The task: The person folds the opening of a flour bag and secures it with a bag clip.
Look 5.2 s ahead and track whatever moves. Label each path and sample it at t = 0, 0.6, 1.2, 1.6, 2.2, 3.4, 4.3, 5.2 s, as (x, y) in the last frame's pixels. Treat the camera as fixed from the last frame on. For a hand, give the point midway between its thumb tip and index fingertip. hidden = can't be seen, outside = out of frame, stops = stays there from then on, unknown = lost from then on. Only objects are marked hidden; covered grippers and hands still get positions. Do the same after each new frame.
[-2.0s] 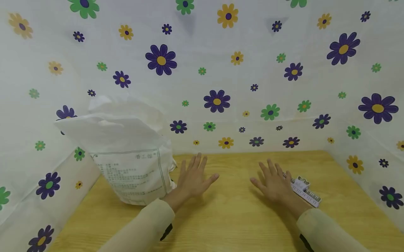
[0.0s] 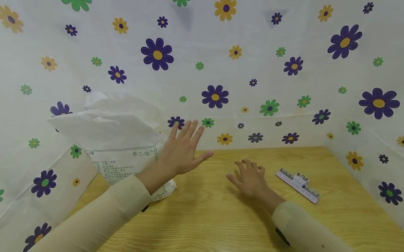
right hand: (223, 165) (215, 168) (208, 169) (203, 170) (194, 172) (180, 176) (170, 180) (170, 179)

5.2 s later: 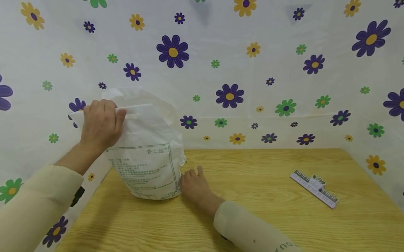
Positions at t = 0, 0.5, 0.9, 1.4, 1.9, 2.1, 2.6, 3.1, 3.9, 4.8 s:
white flour bag with green print: (139, 151) (140, 151) (142, 151) (146, 151) (153, 151) (157, 152) (163, 152) (171, 152) (183, 152) (197, 153)
left hand: (119, 113) (120, 112) (123, 112) (128, 112) (136, 112) (138, 112) (142, 112) (144, 112) (148, 112) (150, 112)
right hand: (182, 178) (182, 179) (183, 180) (186, 180) (192, 180) (194, 180) (199, 180) (205, 180) (216, 180) (227, 180)

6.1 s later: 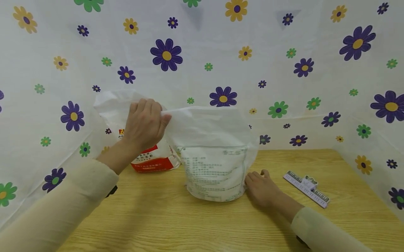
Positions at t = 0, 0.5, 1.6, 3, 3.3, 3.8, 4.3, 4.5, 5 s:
white flour bag with green print: (212, 153) (221, 152) stops
left hand: (161, 116) (171, 116) (190, 110) (205, 112) (207, 116) (209, 115) (208, 113) (207, 112) (199, 114)
right hand: (237, 182) (244, 182) (260, 149) (249, 138) (248, 139) (244, 140) (239, 140) (234, 135) (235, 140)

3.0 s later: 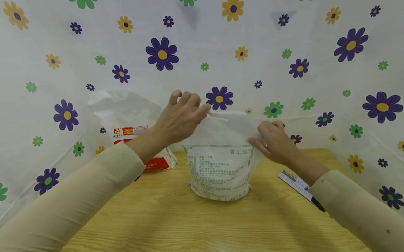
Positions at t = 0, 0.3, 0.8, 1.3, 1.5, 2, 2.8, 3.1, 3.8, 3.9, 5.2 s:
left hand: (201, 112) (203, 116) (205, 115) (203, 114) (202, 112) (194, 114) (216, 127) stops
right hand: (245, 139) (243, 139) (239, 140) (234, 141) (230, 135) (230, 141) (232, 142) (232, 141) (249, 142) (254, 143) (286, 169)

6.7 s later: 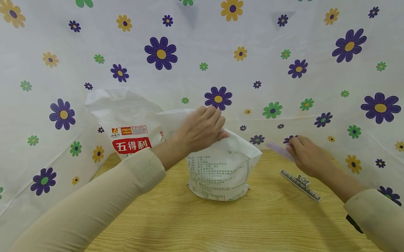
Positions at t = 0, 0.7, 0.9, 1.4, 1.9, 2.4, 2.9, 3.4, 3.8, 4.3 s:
light purple bag clip: (283, 152) (271, 140) (268, 143) (256, 144) (240, 137) (232, 132) stops
left hand: (214, 130) (213, 130) (214, 130) (214, 130) (214, 130) (216, 127) (211, 118) (191, 111) (168, 110) (161, 129)
right hand: (276, 147) (266, 137) (263, 140) (253, 139) (236, 133) (227, 124) (226, 122) (233, 126) (242, 136) (246, 143)

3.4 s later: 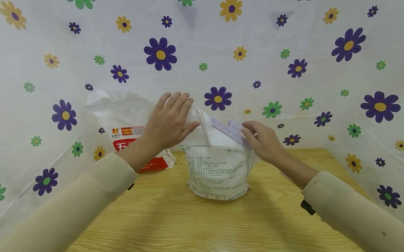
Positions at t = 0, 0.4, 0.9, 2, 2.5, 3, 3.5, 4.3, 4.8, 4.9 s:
white flour bag with green print: (217, 154) (217, 154) (217, 154) (217, 154) (216, 153) (216, 153) (217, 149) (220, 140) (220, 135) (220, 134)
left hand: (190, 111) (168, 110) (161, 129) (180, 162) (186, 167) (194, 171) (195, 170) (196, 164) (197, 161) (197, 160)
right hand: (233, 126) (242, 136) (246, 142) (240, 162) (232, 171) (228, 178) (231, 173) (233, 166) (233, 162) (233, 161)

